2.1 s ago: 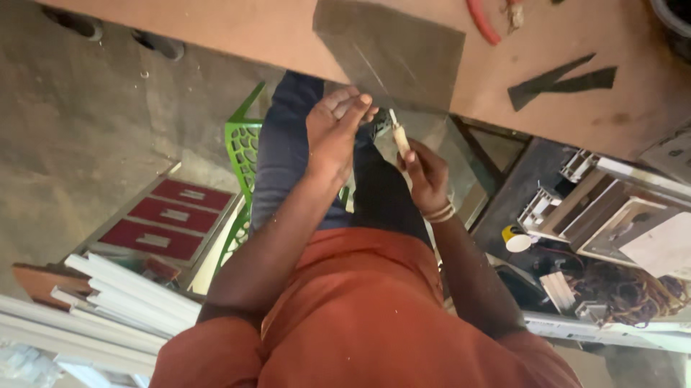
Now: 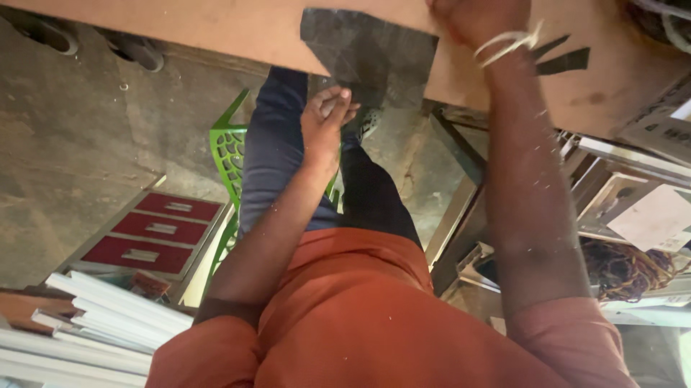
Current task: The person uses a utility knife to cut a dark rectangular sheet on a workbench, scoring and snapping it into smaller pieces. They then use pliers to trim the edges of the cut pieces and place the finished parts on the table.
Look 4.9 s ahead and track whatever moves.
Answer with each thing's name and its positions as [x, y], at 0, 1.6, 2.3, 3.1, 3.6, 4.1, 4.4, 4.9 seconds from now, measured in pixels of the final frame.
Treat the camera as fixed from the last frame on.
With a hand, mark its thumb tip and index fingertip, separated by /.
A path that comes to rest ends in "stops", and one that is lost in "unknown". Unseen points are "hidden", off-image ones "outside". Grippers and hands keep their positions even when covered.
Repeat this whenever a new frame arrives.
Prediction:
dark tinted glass sheet: [373, 58] [416, 86] [417, 88] [415, 87] [414, 87] [414, 88] [411, 96] [411, 99]
right hand: outside/[459, 11] [383, 155]/[390, 160] [381, 149]/[398, 147] [374, 153]/[374, 158] [374, 156]/[374, 160] [374, 156]/[374, 159] [375, 163]/[375, 165] [380, 169]/[382, 172]

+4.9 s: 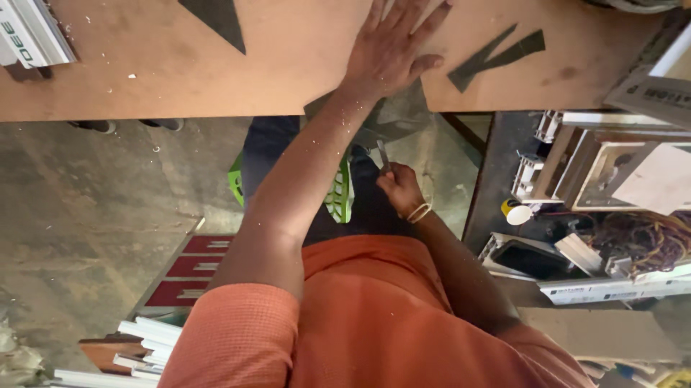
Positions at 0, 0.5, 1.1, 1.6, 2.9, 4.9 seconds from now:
dark tinted glass sheet: [391, 110] [390, 110] [384, 92] [364, 78] [369, 82] hidden
red-handled pliers: [387, 166] [378, 172] [466, 175] [489, 80] outside [421, 77]
wide angled dark glass strip: hidden hidden [449, 124] [454, 2] outside [472, 15]
left hand: [445, 56]/outside [437, 51]/outside [424, 44]/outside [342, 60]/[324, 30] [387, 115]/[384, 121] unknown
right hand: [380, 179]/[384, 181] [374, 185]/[382, 184] [455, 175]/[452, 187] [478, 71]/[468, 88] outside [439, 103]/[408, 73]

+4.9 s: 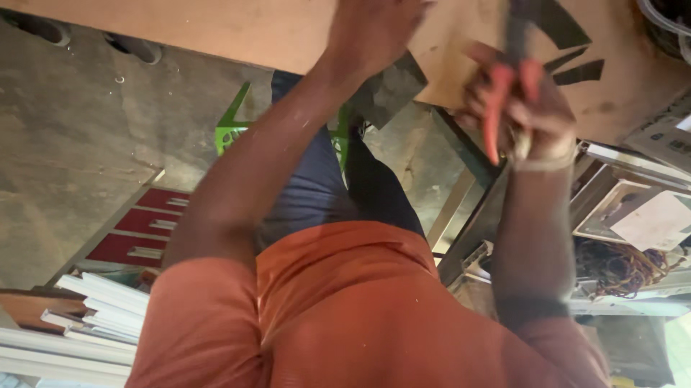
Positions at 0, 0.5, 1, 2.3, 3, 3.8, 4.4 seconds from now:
dark tinted glass sheet: hidden hidden hidden [418, 88] [411, 93] [407, 105] [415, 107]
red-handled pliers: [513, 75] [416, 167] [403, 158] [401, 150] [394, 149] [393, 159] [393, 156]
right hand: [515, 107]/[486, 67] [425, 180]/[408, 169] [396, 167]/[397, 154] [393, 158]/[398, 150] [388, 151]/[388, 154] [388, 160]/[387, 161] [388, 159]/[387, 159]

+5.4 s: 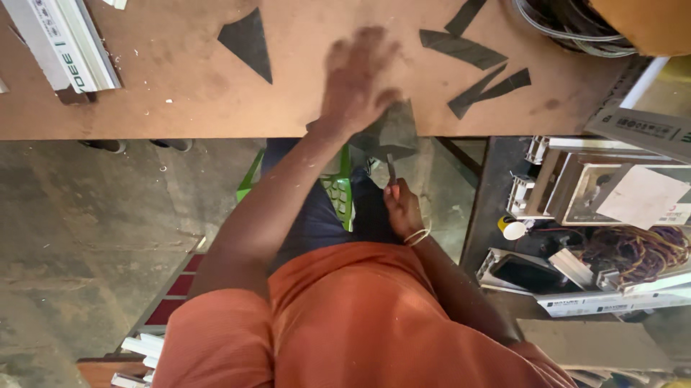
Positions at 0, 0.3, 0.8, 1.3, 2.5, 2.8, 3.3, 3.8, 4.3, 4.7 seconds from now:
dark tinted glass sheet: [383, 129] [378, 117] [350, 68] [327, 93] [218, 121] [200, 82] [208, 58] [200, 55] [212, 70] [208, 75]
red-handled pliers: [393, 183] [403, 176] [390, 141] [377, 157] outside stops
triangular dark glass piece: [248, 43] [248, 43] [248, 43] [248, 43] [248, 43] [236, 32] [286, 102] [172, 70] [188, 69] [189, 78]
left hand: [395, 91]/[391, 43] [327, 136]/[309, 125] [350, 138]/[348, 122] [345, 168]/[343, 154] [206, 156]/[207, 150] [184, 114]/[186, 113] [175, 70]/[185, 75] [186, 70]/[183, 65] [198, 85]/[184, 72] [196, 89]/[175, 75]
right hand: [387, 186]/[391, 187] [397, 181]/[399, 183] [385, 167]/[388, 163] [369, 198]/[360, 180] [281, 52]/[277, 6] [261, 110]/[242, 41] [302, 101]/[295, 85] [180, 64]/[169, 54] outside outside

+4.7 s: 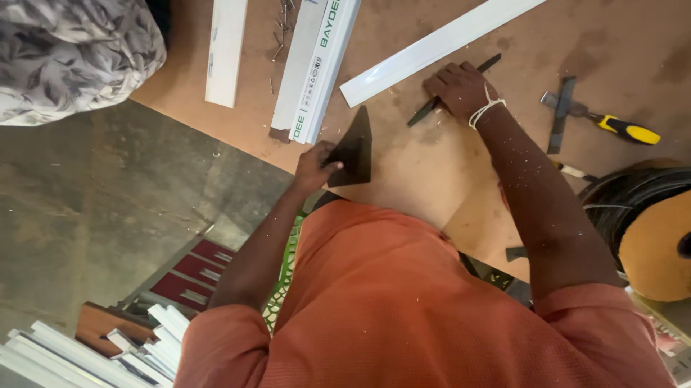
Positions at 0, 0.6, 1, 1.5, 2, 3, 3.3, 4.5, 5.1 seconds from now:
dark tinted glass sheet: [352, 155] [396, 151] [418, 177] [415, 165] [433, 160] [418, 160] [414, 167] [422, 167] [423, 171]
long tapered dark glass strip: [451, 92] [399, 154] [409, 158] [402, 154] [422, 150] hidden hidden hidden hidden
narrow straight glass strip: [561, 114] [561, 114] [561, 114] [561, 97] [540, 109] [404, 170] [394, 159] hidden hidden
wide angled dark glass strip: [534, 226] [534, 226] [534, 226] [534, 226] [534, 226] [534, 226] [532, 229] [463, 163] [441, 177]
left hand: [343, 164]/[334, 147] [391, 161]/[387, 144] [404, 182]/[404, 165] [406, 178]/[398, 161] [431, 168]/[420, 152] [418, 169]/[411, 163] [410, 171]/[403, 162] [426, 166]/[412, 159] [430, 164]/[412, 161]
right hand: [437, 108]/[430, 90] [407, 133]/[421, 129] [468, 165]/[475, 163] [564, 107]/[587, 105] [563, 115]/[576, 98] [424, 192]/[423, 181] [516, 230]/[522, 224] [434, 177]/[452, 163] [443, 164]/[460, 148]

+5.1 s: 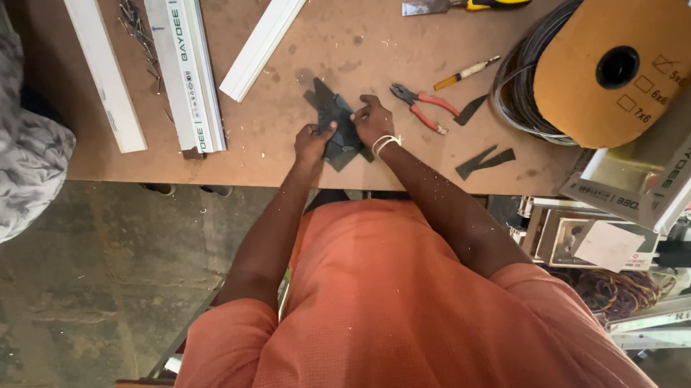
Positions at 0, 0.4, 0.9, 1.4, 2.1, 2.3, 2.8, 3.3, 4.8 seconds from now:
dark tinted glass sheet: [339, 129] [333, 130] [333, 132] [340, 137] [327, 143] [326, 146] [329, 148] [319, 164] [212, 216]
wide angled dark glass strip: [348, 124] [339, 134] [332, 138] [334, 142] [321, 148] [320, 151] [326, 155] [314, 173] hidden
short pointed dark glass shard: [471, 110] [471, 110] [472, 119] [473, 127] hidden hidden hidden hidden hidden
pair of thin dark glass slivers: [484, 162] [484, 162] [484, 162] [484, 162] [476, 169] [475, 170] [496, 166] [497, 166] hidden
left hand: [338, 119]/[327, 126] [339, 124]/[330, 126] [337, 131]/[330, 128] [334, 139]/[335, 132] [322, 144]/[323, 133] [320, 146]/[321, 134] [324, 150]/[323, 138] [311, 167]/[306, 154] [178, 227]/[194, 201]
right hand: [352, 114]/[360, 93] [352, 128]/[349, 107] [439, 114]/[441, 101] [477, 130]/[478, 122] [479, 174]/[475, 157] [477, 173]/[471, 157] [491, 166]/[488, 156] [494, 162]/[493, 156] [193, 222]/[180, 209]

